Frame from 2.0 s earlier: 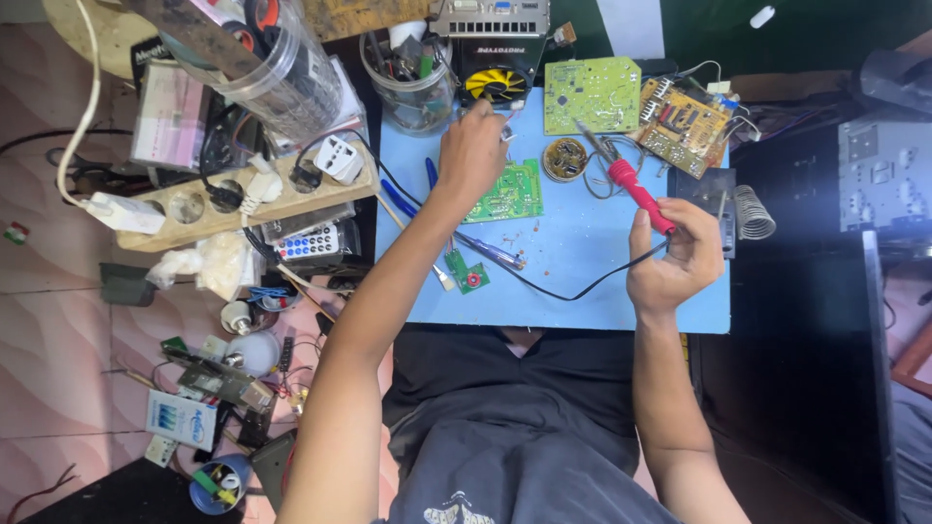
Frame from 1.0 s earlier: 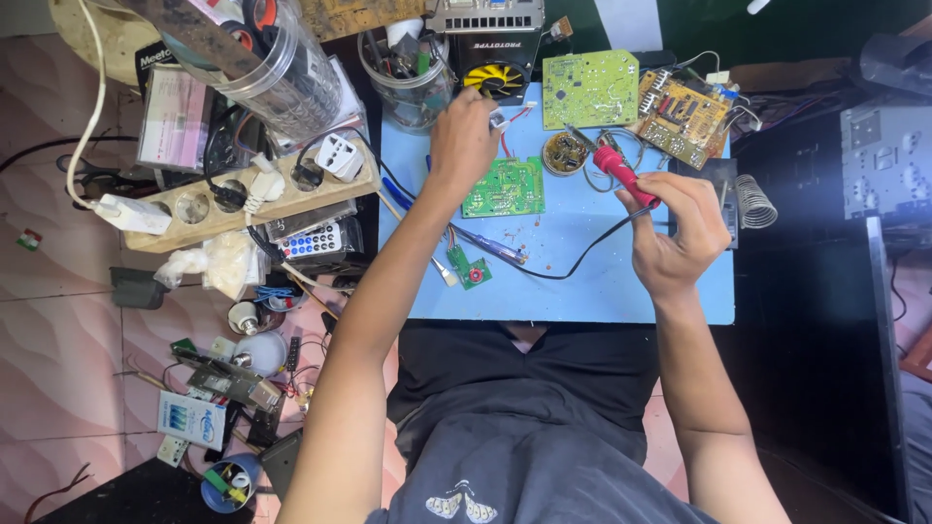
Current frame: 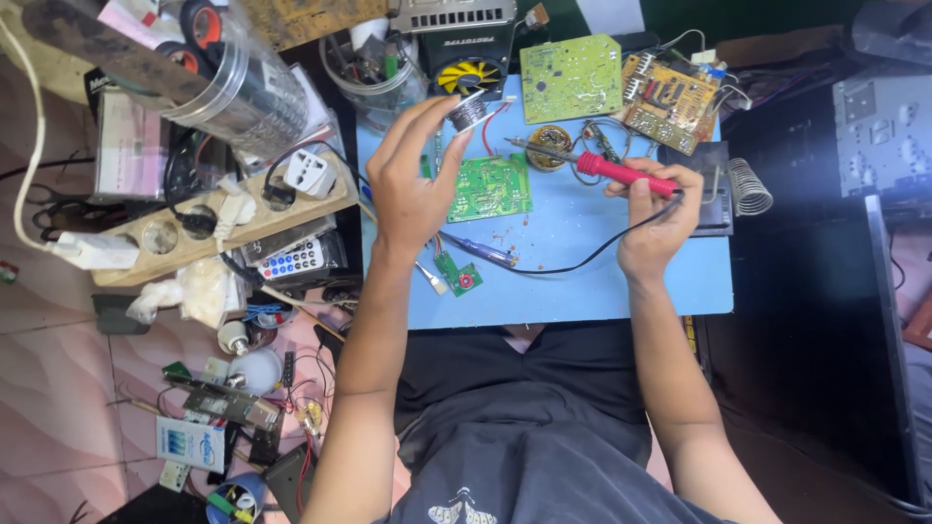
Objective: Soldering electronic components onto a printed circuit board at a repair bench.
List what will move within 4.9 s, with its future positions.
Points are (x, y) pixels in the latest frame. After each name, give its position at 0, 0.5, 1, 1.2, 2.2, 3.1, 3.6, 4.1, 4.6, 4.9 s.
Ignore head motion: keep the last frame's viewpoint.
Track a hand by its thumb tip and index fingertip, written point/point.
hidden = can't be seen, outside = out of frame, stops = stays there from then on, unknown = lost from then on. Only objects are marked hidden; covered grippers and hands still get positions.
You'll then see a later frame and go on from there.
red-handled soldering iron: (594, 164) (610, 164) (595, 144) (600, 145) (592, 150) (593, 147) (591, 147) (582, 149) (593, 128) (594, 128)
white spool of solder wire: (467, 112) (470, 122) (475, 131) (472, 131) (460, 149) (466, 163) (462, 156) (461, 149) (447, 140) (450, 138)
left hand: (466, 128)/(455, 99) (471, 133)/(468, 105) (468, 140)/(475, 117) (465, 146)/(470, 117) (485, 166)/(452, 137) (496, 191)/(451, 150) (490, 176)/(471, 142) (487, 168)/(467, 120) (475, 161)/(434, 128) (474, 157)/(440, 117)
right hand: (643, 179)/(657, 176) (645, 172)/(657, 171) (651, 138)/(646, 137) (657, 149)/(652, 148) (600, 178)/(607, 177) (599, 174)/(602, 173) (598, 174)/(602, 172) (580, 186)/(578, 183) (621, 162)/(628, 149) (632, 159)/(634, 144)

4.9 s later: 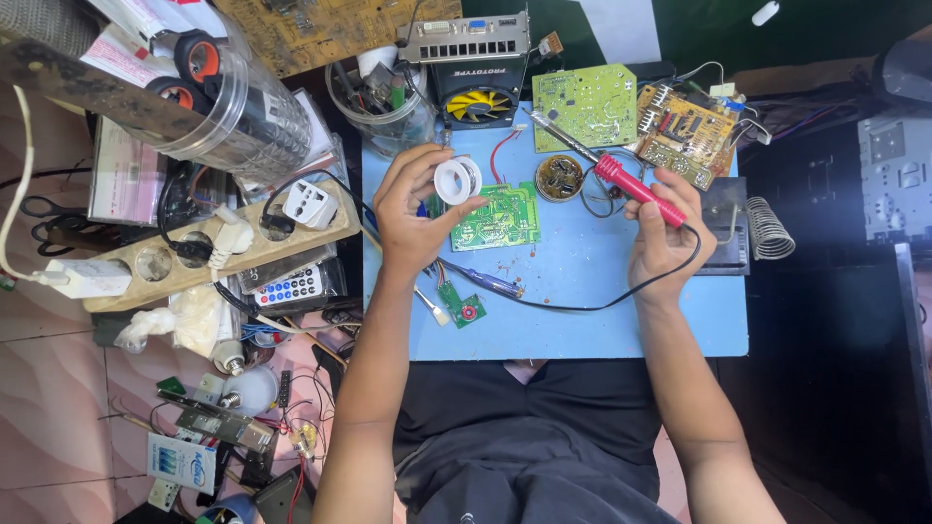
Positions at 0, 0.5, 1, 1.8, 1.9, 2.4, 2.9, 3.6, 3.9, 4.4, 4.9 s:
red-handled soldering iron: (609, 169) (605, 176) (603, 189) (581, 190) (579, 186) (587, 188) (586, 189) (577, 177) stops
left hand: (482, 197)/(448, 156) (468, 202)/(459, 155) (477, 195)/(463, 167) (466, 181)/(474, 169) (465, 181)/(453, 151) (475, 194)/(481, 181) stops
right hand: (648, 203)/(651, 187) (619, 210)/(634, 204) (620, 214)/(634, 212) (609, 189)/(624, 188) (608, 186)/(623, 185) (644, 183)/(639, 180) (620, 182)/(628, 179) (614, 162)/(617, 161) stops

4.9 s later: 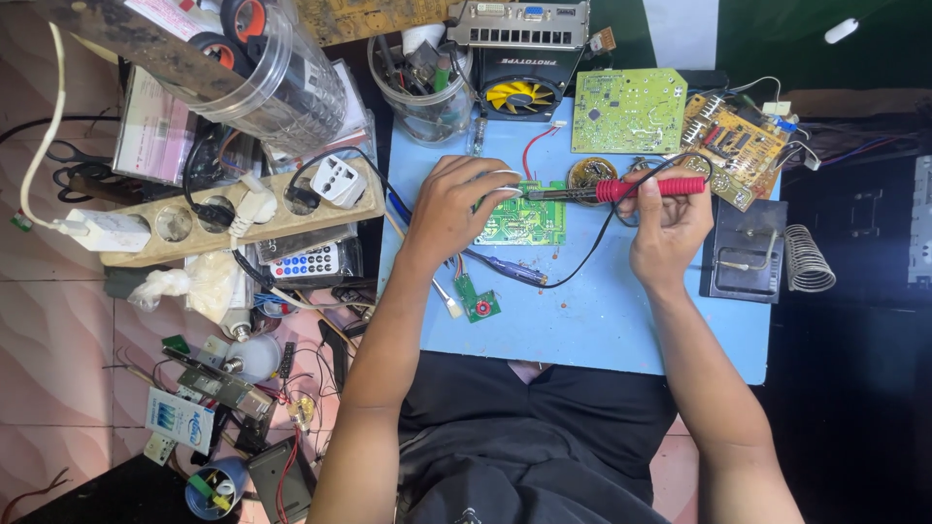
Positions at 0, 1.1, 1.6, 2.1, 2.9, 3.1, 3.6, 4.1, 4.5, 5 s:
red-handled soldering iron: (610, 191) (623, 186) (656, 188) (640, 189) (628, 199) (632, 209) (695, 273) (681, 275) (683, 262) (685, 258)
white spool of solder wire: (499, 191) (510, 197) (482, 246) (449, 287) (493, 331) (534, 329) (556, 339) (548, 343) stops
left hand: (509, 188)/(519, 184) (498, 203)/(505, 188) (486, 255)/(464, 190) (459, 301)/(447, 279) (493, 344)/(492, 337) (532, 344)/(531, 345) (561, 371)/(557, 359) (257, 253)/(242, 259) (301, 211)/(269, 178) (297, 193)/(280, 192)
right hand: (651, 180)/(653, 179) (664, 176)/(664, 178) (703, 192)/(707, 189) (682, 191)/(688, 188) (664, 192)/(667, 194) (662, 210)/(667, 214) (689, 292)/(700, 292) (690, 307)/(697, 299) (687, 290)/(695, 278) (685, 290)/(696, 275)

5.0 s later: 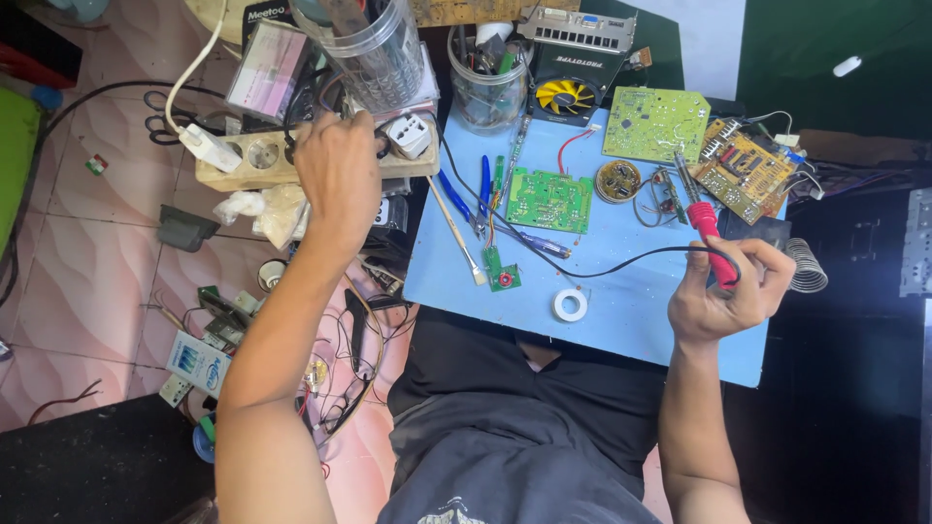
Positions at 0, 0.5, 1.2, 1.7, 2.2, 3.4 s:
red-handled soldering iron: (703, 217) (690, 214) (685, 209) (692, 200) (678, 166) hidden
left hand: (378, 141)/(365, 136) (379, 132)/(365, 136) (389, 119)/(362, 111) (491, 178)/(488, 165) (605, 108)/(603, 97) (520, 100)/(523, 104)
right hand: (702, 243)/(712, 234) (693, 238)/(701, 232) (687, 233)/(695, 229) (699, 221)/(711, 215) (702, 133)/(743, 116) (549, 117)/(564, 120)

